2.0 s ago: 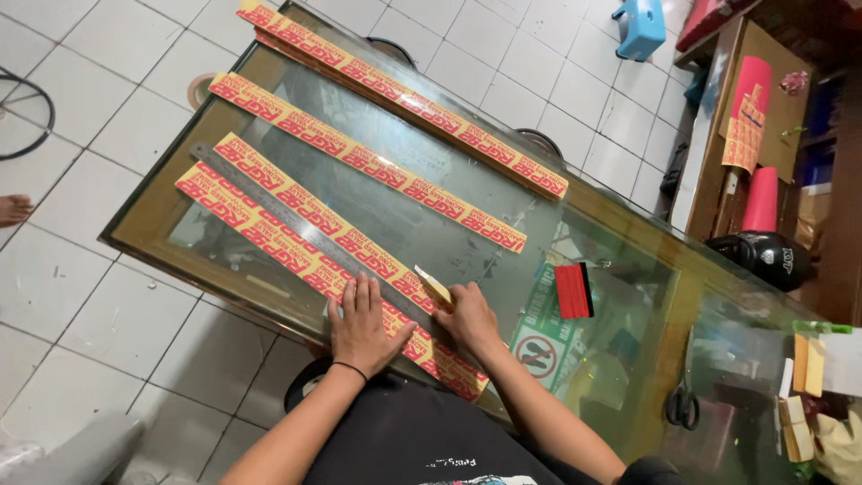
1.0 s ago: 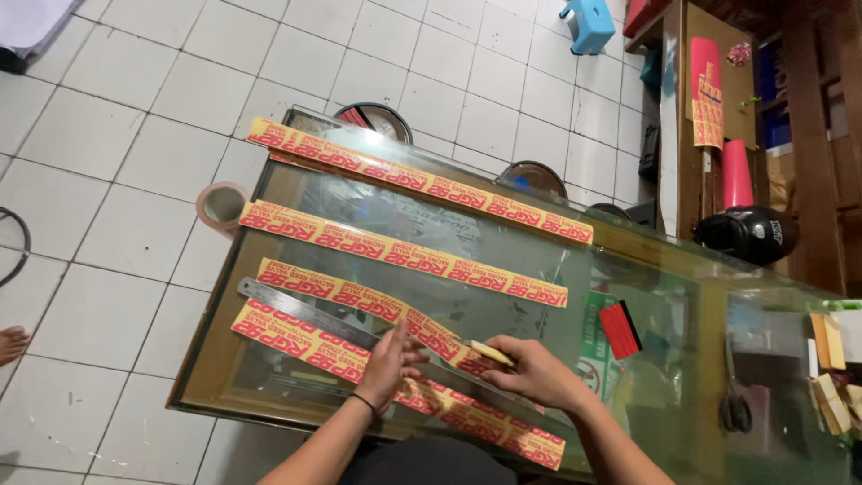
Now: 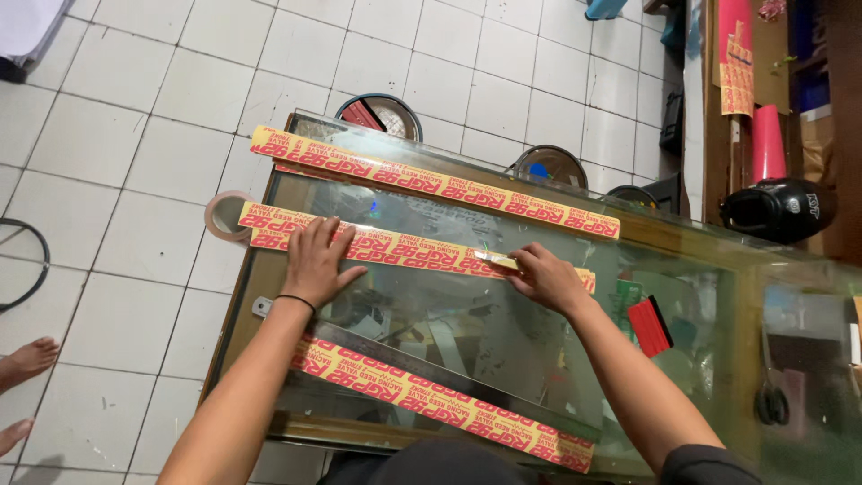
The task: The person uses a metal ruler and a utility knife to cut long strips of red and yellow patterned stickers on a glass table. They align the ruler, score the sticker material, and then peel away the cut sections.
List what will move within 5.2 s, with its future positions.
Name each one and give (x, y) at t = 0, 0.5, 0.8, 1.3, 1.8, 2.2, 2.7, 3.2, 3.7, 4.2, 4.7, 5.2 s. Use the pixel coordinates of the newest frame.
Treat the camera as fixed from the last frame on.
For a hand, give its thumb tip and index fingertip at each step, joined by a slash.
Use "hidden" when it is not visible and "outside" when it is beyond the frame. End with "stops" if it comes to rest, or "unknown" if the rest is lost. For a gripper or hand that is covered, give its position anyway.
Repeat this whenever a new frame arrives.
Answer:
metal ruler: (411, 368) (415, 375) (407, 357) (429, 340) (434, 341) (428, 344) (438, 376) (433, 379) (435, 378) (433, 374) (432, 369) (444, 379)
yellow utility knife: (501, 260) (529, 343) (563, 415) (595, 406) (591, 396) (589, 386) (588, 427) (590, 428) (588, 423) (582, 420) (585, 420) (627, 405)
red and yellow sticker strip: (411, 248) (426, 233) stops
red and yellow sticker strip: (431, 392) (423, 394) (422, 396) (449, 382) (451, 379) (440, 349) (445, 353) (439, 352) (439, 349) (441, 347) (438, 345) (434, 347)
red and yellow sticker strip: (424, 406) (416, 407) (414, 404) (441, 389) (440, 385) (434, 375) (420, 375) (417, 377) (416, 373) stops
left hand: (362, 267)/(352, 230) (369, 349)/(345, 324) (421, 414)/(382, 387) (450, 374)/(390, 358) (453, 376)/(391, 357) (452, 375)/(389, 358) (344, 343)/(291, 332) (345, 348)/(294, 333) stops
right hand: (510, 280)/(512, 256) (527, 352)/(527, 343) (561, 426)/(560, 407) (602, 423)/(600, 405) (601, 415)/(594, 394) (602, 403)/(607, 394) (594, 439)/(578, 416) (598, 436)/(583, 412) (594, 435)/(582, 408) (591, 433)/(581, 408) (587, 430)/(586, 409) (603, 427)/(623, 382)

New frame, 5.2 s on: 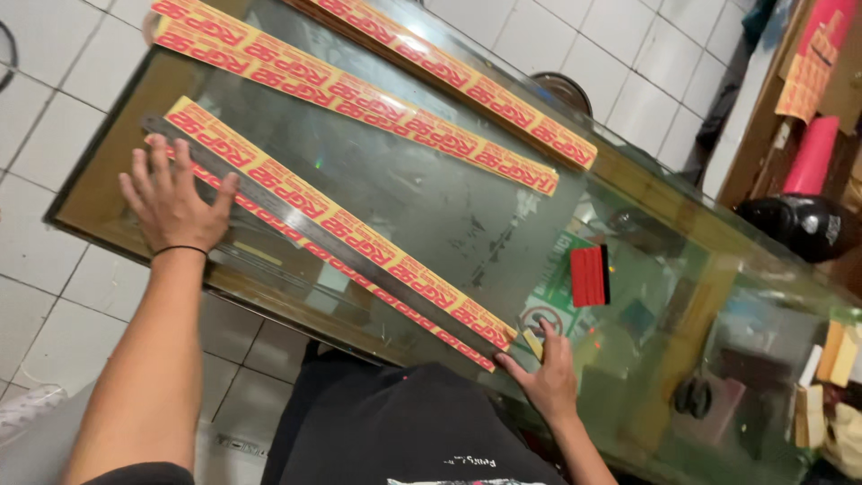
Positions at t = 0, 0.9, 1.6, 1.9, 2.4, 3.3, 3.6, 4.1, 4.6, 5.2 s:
metal ruler: (330, 245) (330, 245) (328, 247) (329, 244) (335, 247) (291, 224) (285, 221) (295, 224) (305, 239) (318, 240)
yellow utility knife: (533, 344) (528, 338) (532, 339) (533, 339) (535, 338) (199, 128) (179, 133) (257, 191) (277, 199) (318, 235)
left hand: (234, 176)/(180, 142) (230, 177)/(174, 143) (230, 176)/(177, 143) (230, 176)/(175, 142) (228, 175)/(174, 141) (258, 202)/(178, 144) (260, 201)/(177, 144) (258, 201)/(178, 143) (307, 233)/(233, 193) (323, 248)/(261, 198)
right hand: (501, 358)/(539, 320) (496, 358)/(537, 316) (501, 359)/(545, 314) (499, 358)/(545, 315) (497, 353)/(546, 314) (218, 149)/(207, 128) (195, 143)/(178, 130) (271, 213)/(252, 183) (288, 202)/(271, 188) (329, 257)/(316, 228)

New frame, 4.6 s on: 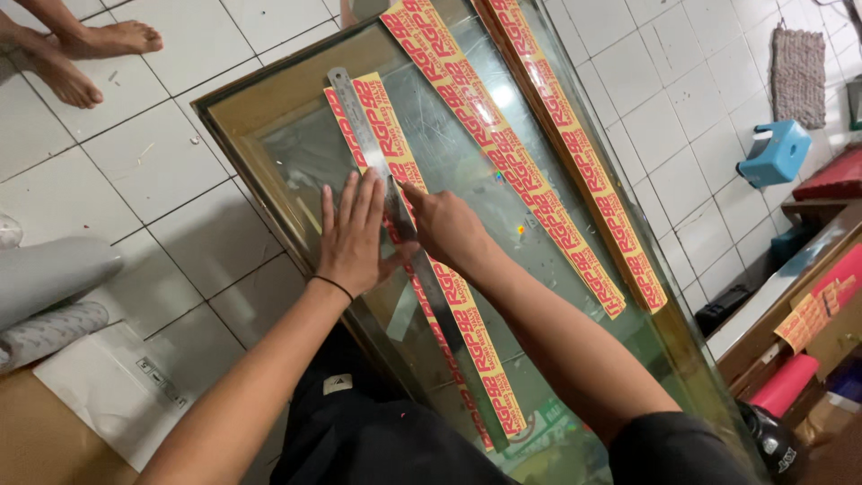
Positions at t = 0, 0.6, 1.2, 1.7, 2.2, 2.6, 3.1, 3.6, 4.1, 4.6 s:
metal ruler: (418, 256) (417, 263) (432, 292) (434, 288) (435, 290) (450, 321) (443, 315) (447, 315) (457, 331) (449, 326)
yellow utility knife: (407, 205) (425, 256) (448, 298) (449, 304) (483, 380) (485, 378) (483, 378) (485, 384) (513, 449) (539, 460)
left hand: (422, 252)/(381, 183) (413, 266)/(389, 195) (458, 336)/(423, 270) (462, 357)/(427, 277) (458, 351)/(427, 278) (475, 387)/(450, 321) (476, 392)/(445, 319) (473, 390)/(445, 318) (477, 393)/(446, 321) (477, 394)/(457, 324)
right hand: (416, 213)/(405, 192) (424, 281)/(425, 248) (458, 304)/(446, 287) (459, 319)/(450, 301) (486, 402)/(481, 368) (497, 389)/(485, 370) (493, 397)/(481, 369) (490, 402)/(479, 380) (518, 468)/(510, 440) outside/(541, 461)

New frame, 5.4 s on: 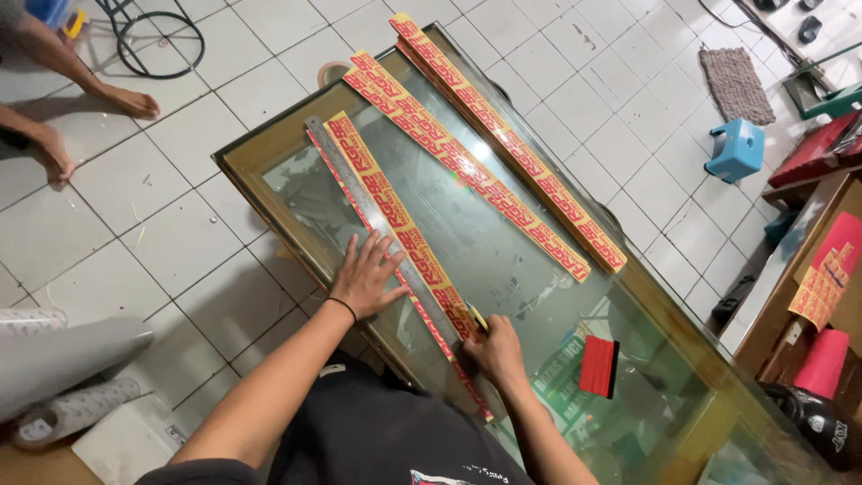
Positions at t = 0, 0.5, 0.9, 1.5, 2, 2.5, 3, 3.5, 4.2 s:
metal ruler: (400, 263) (350, 218) (347, 176) (359, 169) stops
yellow utility knife: (478, 318) (492, 302) (453, 284) (479, 240) (441, 222) (449, 248) (439, 238) (527, 193) (515, 217)
red and yellow sticker strip: (416, 249) (380, 218) (383, 209) (430, 163) (419, 161) (380, 176) (403, 171) (468, 153) (458, 181)
red and yellow sticker strip: (392, 271) (370, 226) (374, 218) (402, 194) (384, 195) (382, 185) (395, 157) (463, 141) (455, 175)
left hand: (411, 291)/(403, 254) (376, 239)/(358, 211) (377, 223)/(367, 195) (403, 198)/(380, 155) (393, 190)/(354, 156) (363, 139)/(330, 145) (393, 104)/(346, 77) (413, 73)/(345, 36) (421, 161)/(432, 132)
right hand: (467, 341)/(483, 331) (485, 312)/(485, 301) (457, 297)/(454, 297) (456, 250)/(461, 250) (410, 230)/(417, 224) (434, 262)/(440, 268) (424, 254)/(443, 228) (521, 216)/(538, 194) (510, 237)/(524, 229)

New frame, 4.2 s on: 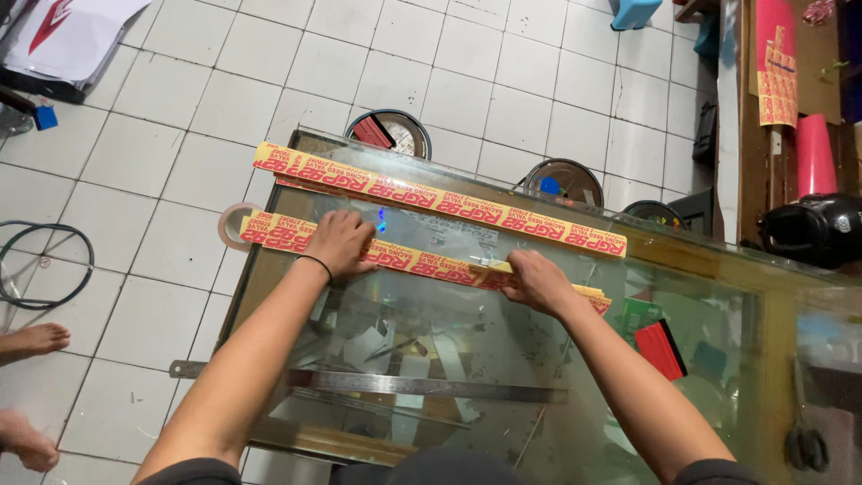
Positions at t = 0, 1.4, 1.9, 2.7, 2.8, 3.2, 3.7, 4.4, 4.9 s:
metal ruler: (370, 383) (370, 383) (370, 383) (370, 383) (370, 383) (370, 383) (376, 383) (437, 415) (700, 331)
yellow utility knife: (498, 265) (534, 228) (576, 234) (633, 240) (577, 238) (542, 241) (449, 389) (471, 420) (664, 404)
red and yellow sticker strip: (418, 267) (440, 205) (444, 202) (440, 203) (428, 200) (440, 204) stops
left hand: (375, 269)/(366, 235) (373, 211)/(377, 181) (394, 196)/(377, 141) (329, 170)/(282, 131) (369, 213)/(366, 154) (375, 208)/(386, 175) (379, 381)/(383, 360) (452, 422)/(447, 417) (575, 450)/(580, 418)
right hand: (506, 290)/(514, 271) (540, 238)/(545, 214) (567, 236)/(568, 201) (630, 235)/(632, 216) (573, 237)/(575, 212) (553, 241)/(557, 222) (467, 393)/(465, 358) (492, 465)/(495, 425) (677, 424)/(696, 420)

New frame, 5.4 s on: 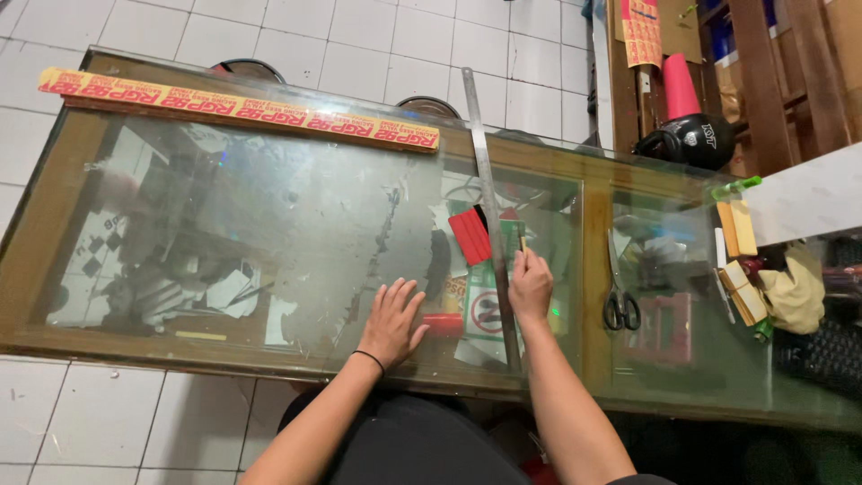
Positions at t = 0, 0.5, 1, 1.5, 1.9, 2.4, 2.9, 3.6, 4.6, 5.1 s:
yellow utility knife: (523, 242) (535, 265) stops
black-handled scissors: (617, 294) (621, 293) (592, 271) (590, 294) (540, 300) (516, 287) (454, 256) (349, 219) (337, 224) (337, 224)
red and yellow sticker strip: (242, 109) (242, 109) (242, 109) (242, 109) (242, 109) (242, 109) (242, 109) (242, 109) (240, 126) (228, 127)
left hand: (428, 327)/(422, 295) (381, 369)/(371, 339) (374, 420)/(352, 386) (269, 337)/(249, 313) (263, 324)/(243, 301) (258, 325)/(243, 300) (310, 238)/(299, 208) (306, 241)/(296, 213) stops
right hand: (521, 253)/(519, 255) (573, 275)/(608, 271) (586, 277)/(596, 273) (578, 304)/(595, 299) (527, 319)/(543, 300) (504, 305)/(521, 290) (446, 269)/(463, 249) (344, 249)/(362, 229) (332, 177)/(349, 150) (359, 200)/(373, 176)

